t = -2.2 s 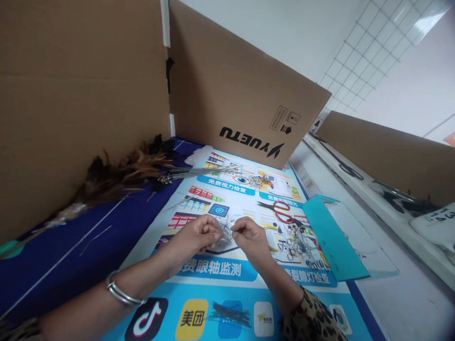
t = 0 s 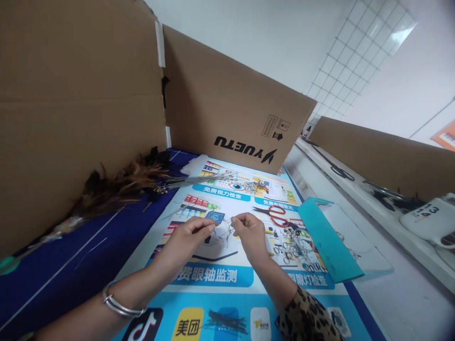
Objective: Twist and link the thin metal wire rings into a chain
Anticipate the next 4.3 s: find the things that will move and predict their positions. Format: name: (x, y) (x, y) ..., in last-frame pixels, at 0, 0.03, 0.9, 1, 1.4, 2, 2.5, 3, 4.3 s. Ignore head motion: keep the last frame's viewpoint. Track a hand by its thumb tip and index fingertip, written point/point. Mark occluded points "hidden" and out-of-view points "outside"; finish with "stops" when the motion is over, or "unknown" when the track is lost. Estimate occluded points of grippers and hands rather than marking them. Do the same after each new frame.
bunch of thin metal wires with silver clasps: (221, 233) (221, 232) (227, 202) (227, 201) (233, 207) (231, 203) (230, 204) (231, 207) (231, 215)
left hand: (216, 225)/(218, 223) (217, 225)/(219, 223) (218, 194)/(217, 197) (218, 192)/(216, 195) (229, 198)/(226, 201) (226, 195)/(224, 198) (225, 194)/(222, 198) (226, 197)/(224, 201) (231, 210)/(232, 209)
right hand: (234, 218)/(233, 222) (234, 217)/(233, 222) (247, 207)/(244, 208) (249, 205)/(247, 206) (246, 202)/(243, 203) (249, 201)/(247, 202) (248, 201)/(246, 203) (246, 202)/(245, 204) (236, 208)/(234, 209)

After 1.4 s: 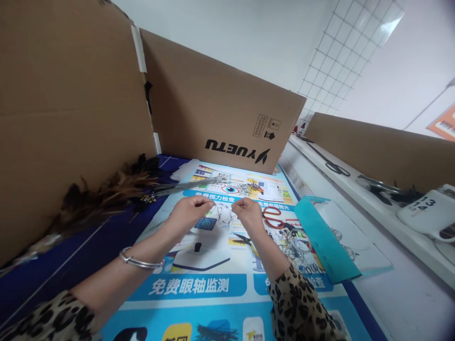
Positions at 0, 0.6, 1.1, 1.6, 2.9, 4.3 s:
bunch of thin metal wires with silver clasps: (221, 212) (220, 209) (218, 210) (220, 213) (220, 221) (216, 223)
left hand: (215, 204)/(214, 206) (212, 200)/(211, 203) (211, 200)/(209, 204) (213, 203)/(212, 206) (219, 216)/(222, 215) (216, 216)/(217, 221)
right hand: (235, 206)/(233, 208) (238, 204)/(237, 206) (237, 205)/(236, 207) (235, 206)/(235, 208) (225, 213)/(223, 214) (222, 218)/(218, 214)

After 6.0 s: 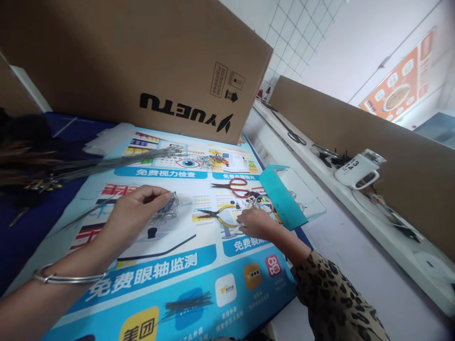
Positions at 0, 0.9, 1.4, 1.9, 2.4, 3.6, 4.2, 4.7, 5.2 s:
right hand: (242, 227)/(241, 224) (244, 202)/(243, 204) (247, 200)/(247, 201) (242, 199)/(237, 199) (236, 194)/(233, 192) (260, 222)/(259, 224) (249, 222)/(247, 225) (262, 201)/(262, 197) (259, 201)/(260, 197)

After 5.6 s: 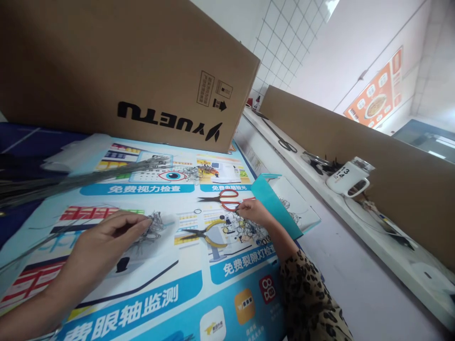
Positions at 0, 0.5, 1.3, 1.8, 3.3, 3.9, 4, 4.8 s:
metal key ring: hidden hidden hidden hidden hidden (207, 215) (205, 215) (148, 218)
right hand: (239, 211)/(239, 214) (234, 207)/(229, 209) (195, 217)/(192, 215) (219, 213)/(219, 210) (213, 206)/(211, 207) (212, 214)/(209, 217) (207, 214)/(205, 217) (153, 217)/(151, 213)

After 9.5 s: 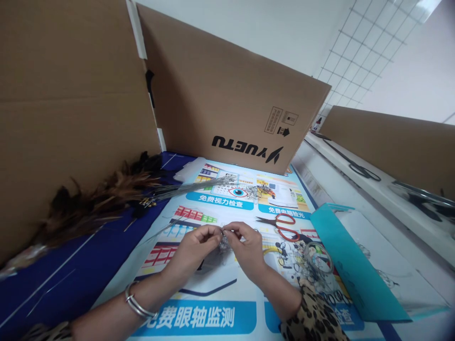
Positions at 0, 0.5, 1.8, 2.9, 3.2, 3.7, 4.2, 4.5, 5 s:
bunch of thin metal wires with silver clasps: (223, 242) (223, 242) (221, 240) (222, 245) (225, 247) (228, 253) (230, 256) (228, 253) (220, 254)
metal key ring: (224, 232) (224, 232) (222, 232) (220, 230) (225, 233) (232, 238) (229, 234) (228, 235) (222, 238)
left hand: (222, 236)/(221, 240) (222, 235)/(220, 241) (216, 235)/(217, 229) (217, 239)/(219, 227) (216, 249)/(227, 232) (220, 253)/(231, 242) (223, 253)/(229, 244) (224, 242)/(221, 229) (220, 241)/(218, 227)
right hand: (229, 231)/(224, 229) (229, 233)/(225, 229) (227, 236)/(225, 230) (228, 234)/(222, 221) (233, 235)/(223, 219) (230, 237)/(225, 218) (229, 233)/(227, 219) (229, 234)/(226, 221) (224, 240)/(221, 224)

